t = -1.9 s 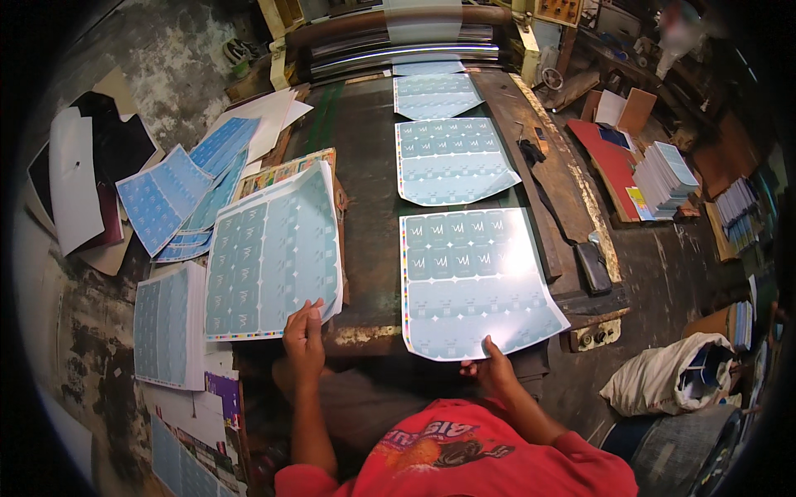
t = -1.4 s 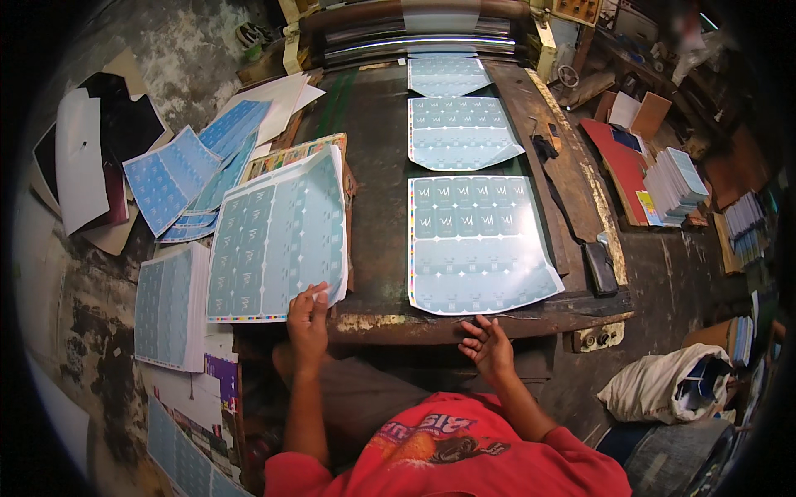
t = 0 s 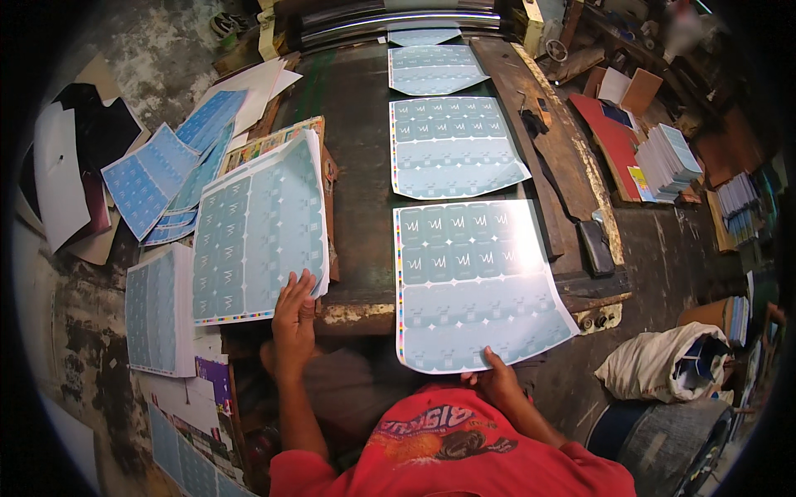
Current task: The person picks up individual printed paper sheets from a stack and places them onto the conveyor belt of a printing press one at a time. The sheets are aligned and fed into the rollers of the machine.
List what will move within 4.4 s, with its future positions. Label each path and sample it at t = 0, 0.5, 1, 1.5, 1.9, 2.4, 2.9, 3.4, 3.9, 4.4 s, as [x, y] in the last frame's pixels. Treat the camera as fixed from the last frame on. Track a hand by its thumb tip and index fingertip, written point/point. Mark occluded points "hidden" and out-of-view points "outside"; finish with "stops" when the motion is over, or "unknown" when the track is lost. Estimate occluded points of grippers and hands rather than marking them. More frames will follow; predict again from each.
blue-green printed sheet: [473, 288] [481, 237] [489, 195] [385, 29] stops
blue-green printed sheet: [261, 236] [257, 234] [254, 233] [306, 218] [453, 257] [474, 261] [468, 219] [399, 41] stops
blue-green printed sheet: hidden hidden hidden hidden [254, 233] [254, 233] [249, 233] [341, 222] [465, 271] [475, 276]
left hand: [315, 298]/[312, 279] [297, 286]/[296, 274] [306, 293]/[308, 281] [337, 317]/[341, 310] [352, 318]/[334, 284] [321, 299]/[313, 281] [261, 283]/[278, 275] [362, 344]/[363, 341] [322, 301]/[317, 285] [308, 291]/[309, 281]
right hand: [487, 348]/[469, 354] [489, 297]/[465, 306] [477, 255]/[458, 261] [464, 256]/[442, 256] [465, 319]/[454, 320] [477, 324]/[456, 330] [481, 290]/[463, 287] [474, 299]/[451, 286] [473, 330]/[462, 334] [483, 334]/[463, 342]

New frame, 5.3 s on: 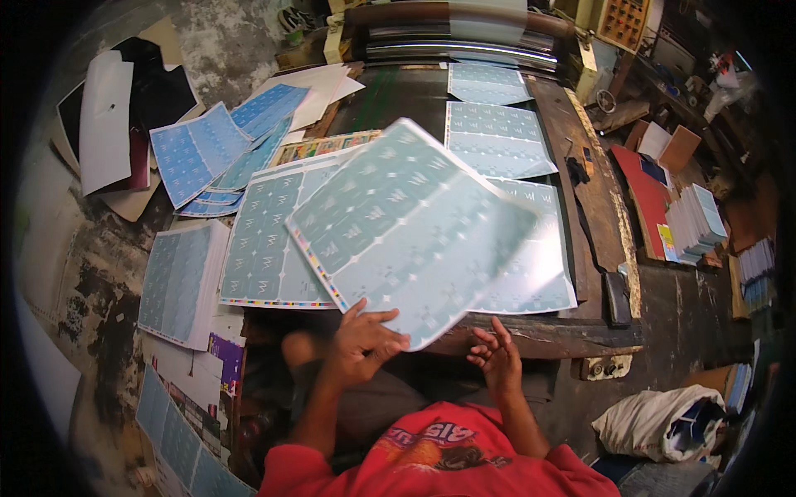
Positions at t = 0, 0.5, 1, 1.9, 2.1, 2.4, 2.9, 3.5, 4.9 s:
blue-green printed sheet: [410, 236] [497, 303] [504, 311] [514, 79] stops
blue-green printed sheet: hidden [307, 228] [307, 228] [300, 225] [312, 227] [435, 250] [496, 311] [513, 309] [507, 232]
left hand: [399, 348]/[400, 344] [408, 337]/[397, 297] [379, 316]/[362, 274] [307, 276]/[328, 273] [329, 293]/[347, 291] [405, 359]/[408, 362] [393, 481]/[519, 414] [493, 158]/[505, 163] [382, 332]/[359, 275]
right hand: [509, 339]/[494, 322] [494, 367]/[482, 368] [497, 382]/[481, 384] [506, 352]/[501, 339] [501, 351]/[492, 337] [505, 349]/[486, 334] [501, 381]/[484, 385] [509, 374]/[487, 374] [471, 248]/[484, 224]

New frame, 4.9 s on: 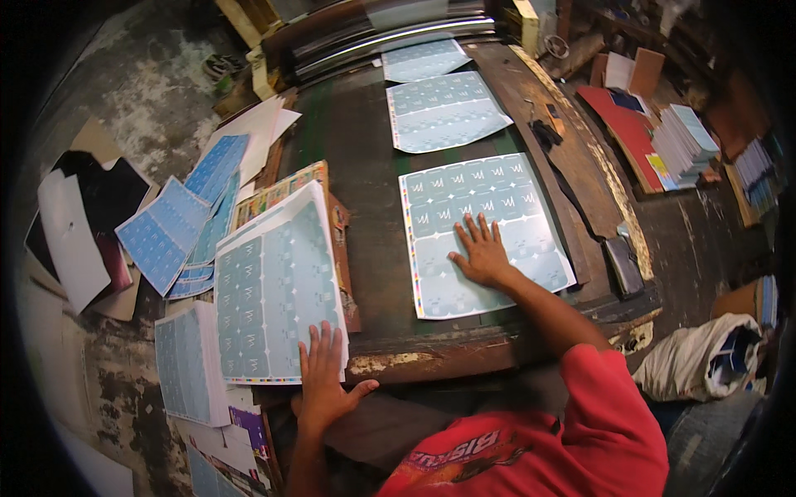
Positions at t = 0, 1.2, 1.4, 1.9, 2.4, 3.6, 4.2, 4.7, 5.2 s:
blue-green printed sheet: [483, 234] [387, 85] stops
blue-green printed sheet: [279, 292] [492, 296] [492, 270] [424, 56] stops
blue-green printed sheet: hidden [270, 297] [270, 297] [270, 297] [274, 303] [486, 307] [479, 226] [410, 162] [410, 162]
blue-green printed sheet: hidden hidden hidden hidden hidden [273, 298] [259, 298] [434, 294] [491, 321]
left hand: [374, 381]/[335, 329] [357, 366]/[334, 328] [326, 350]/[333, 334] [338, 345]/[331, 332] [339, 348]/[336, 336] [377, 369]/[336, 324] [275, 346]/[297, 333] [412, 404]/[403, 369] [342, 356]/[335, 331]
right hand: [453, 255]/[460, 223] [498, 363]/[482, 373] [505, 336]/[481, 348] [496, 294]/[485, 290] outside [477, 357]/[463, 364] [482, 273]/[462, 281] [482, 340]/[470, 339] [509, 375]/[488, 385]

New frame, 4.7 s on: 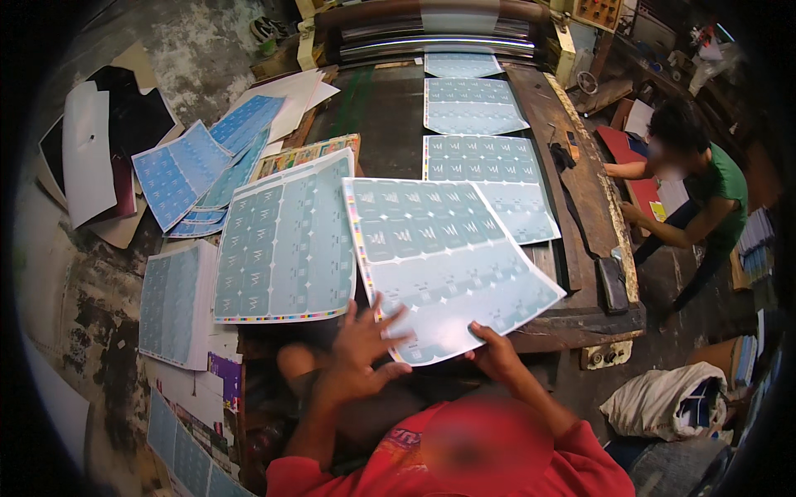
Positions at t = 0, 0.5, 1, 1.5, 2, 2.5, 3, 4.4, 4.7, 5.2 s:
blue-green printed sheet: [442, 267] [489, 302] [483, 200] [483, 200] [483, 200] [491, 174] [491, 151] [501, 103] stops
blue-green printed sheet: [284, 244] [284, 244] [334, 249] [474, 300] [492, 326] [499, 317] [497, 279] [492, 173] stops
blue-green printed sheet: hidden hidden hidden [288, 238] [288, 238] [288, 238] [288, 238] [449, 259] [471, 279] [496, 290]
left hand: [408, 365]/[404, 329] [344, 311]/[340, 287] [377, 337]/[381, 335] [358, 313]/[349, 290] [350, 316]/[339, 292] [453, 206]/[431, 204] [442, 166]/[420, 148] [451, 406]/[458, 376] outside outside/[557, 488]
right hand: [476, 321]/[464, 321] [493, 365]/[470, 373] [519, 338]/[499, 334] [503, 351]/[497, 347] [499, 388]/[485, 394] [500, 382]/[485, 386] [503, 342]/[485, 347] [476, 316]/[462, 314] [476, 336]/[464, 339] [483, 348]/[464, 354]

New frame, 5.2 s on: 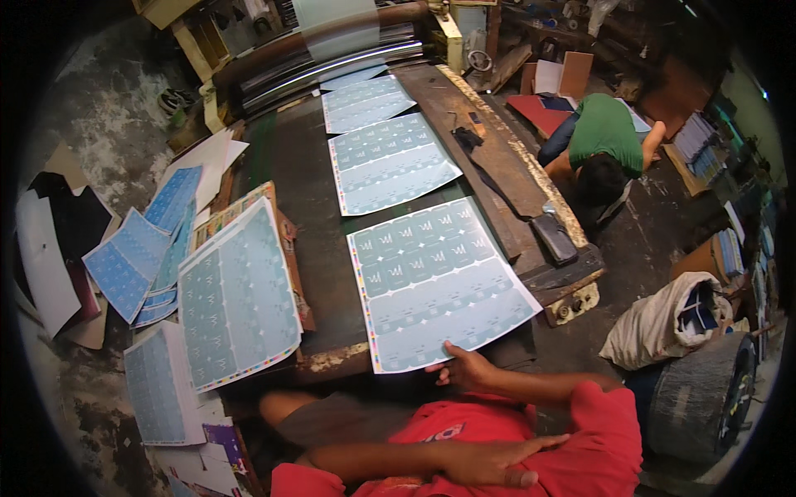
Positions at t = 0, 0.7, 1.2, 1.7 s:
blue-green printed sheet: [435, 283] [420, 226] [398, 194] [398, 194]
blue-green printed sheet: [239, 298] [239, 298] [239, 298] [254, 288]
left hand: [534, 478]/[564, 448] [429, 462]/[444, 452] [310, 362]/[286, 338] [283, 350]/[295, 345]
right hand: [447, 341]/[432, 352] [432, 265]/[412, 277] [401, 278]/[383, 281] [381, 441]/[362, 418]

